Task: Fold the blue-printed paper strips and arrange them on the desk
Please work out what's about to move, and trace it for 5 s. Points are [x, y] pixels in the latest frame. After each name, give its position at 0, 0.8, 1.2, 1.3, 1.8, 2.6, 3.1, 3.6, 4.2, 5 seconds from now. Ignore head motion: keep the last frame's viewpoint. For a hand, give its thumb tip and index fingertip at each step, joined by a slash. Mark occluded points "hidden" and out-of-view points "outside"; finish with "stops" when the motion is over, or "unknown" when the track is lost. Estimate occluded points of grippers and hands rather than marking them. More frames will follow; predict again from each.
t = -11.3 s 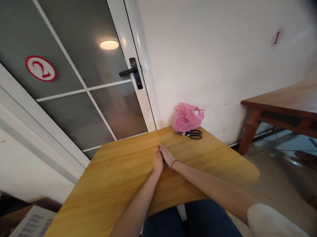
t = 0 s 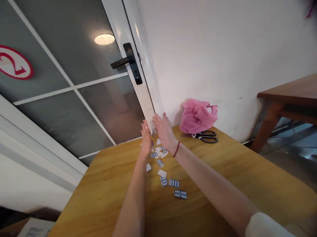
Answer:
bunch of blue-printed paper pieces: [160, 155] [159, 159] [166, 168] [171, 176] [176, 180] [179, 191] [180, 190] [185, 189] [167, 198] [168, 189]
left hand: [146, 126]/[144, 119] [148, 142]/[153, 141] [162, 157]/[163, 153] [163, 168]/[166, 162] [184, 196]/[166, 166] [182, 178]/[179, 177] [184, 183]/[178, 172] [199, 189]/[183, 178] [196, 189]/[187, 185] [190, 176]/[186, 186]
right hand: [164, 113]/[153, 114] [162, 136]/[158, 140] [162, 153]/[158, 154] [170, 160]/[165, 161] [178, 162]/[174, 155] [183, 149]/[179, 147] stops

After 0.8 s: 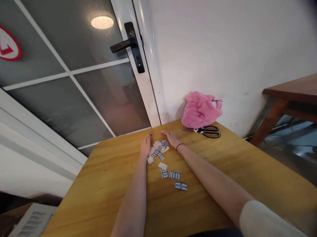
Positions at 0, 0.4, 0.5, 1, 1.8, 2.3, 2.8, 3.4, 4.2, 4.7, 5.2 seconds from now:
bunch of blue-printed paper pieces: [159, 152] [167, 161] [172, 169] [176, 172] [179, 183] [180, 182] [186, 182] [167, 189] [169, 181] [168, 163] [176, 154]
left hand: [149, 134]/[153, 134] [163, 150]/[164, 147] [164, 161]/[167, 155] [185, 188]/[167, 159] [183, 171]/[180, 170] [186, 176]/[180, 165] [200, 181]/[184, 171] [197, 182]/[188, 178] [191, 169]/[187, 179] [169, 141]/[164, 156] [182, 139]/[178, 147]
right hand: [163, 130]/[159, 133] [163, 146]/[159, 147] [172, 153]/[166, 154] [181, 155]/[175, 148] [185, 143]/[181, 141] [184, 144]/[182, 141] [183, 145]/[181, 144] [183, 145]/[181, 144] [184, 144]/[182, 143] [175, 148]/[173, 147] [175, 145]/[170, 147]

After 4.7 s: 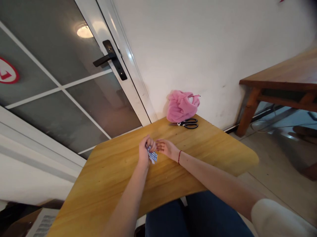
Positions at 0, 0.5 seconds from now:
bunch of blue-printed paper pieces: [152, 153] [162, 146]
left hand: [149, 135]/[147, 147] [164, 133]/[161, 139]

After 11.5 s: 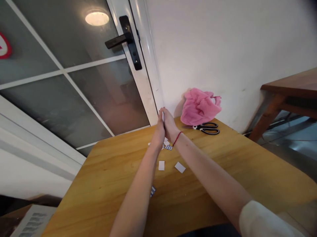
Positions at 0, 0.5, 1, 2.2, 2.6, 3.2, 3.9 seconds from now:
bunch of blue-printed paper pieces: [164, 126] [164, 143] [160, 147] [164, 174] [170, 168] [172, 174] [171, 173]
left hand: [161, 114]/[164, 107] [157, 114]/[155, 109] [143, 120]/[140, 117] [164, 185]/[154, 156] [179, 171]/[167, 150] [177, 167]/[171, 166] [175, 165]/[166, 163]

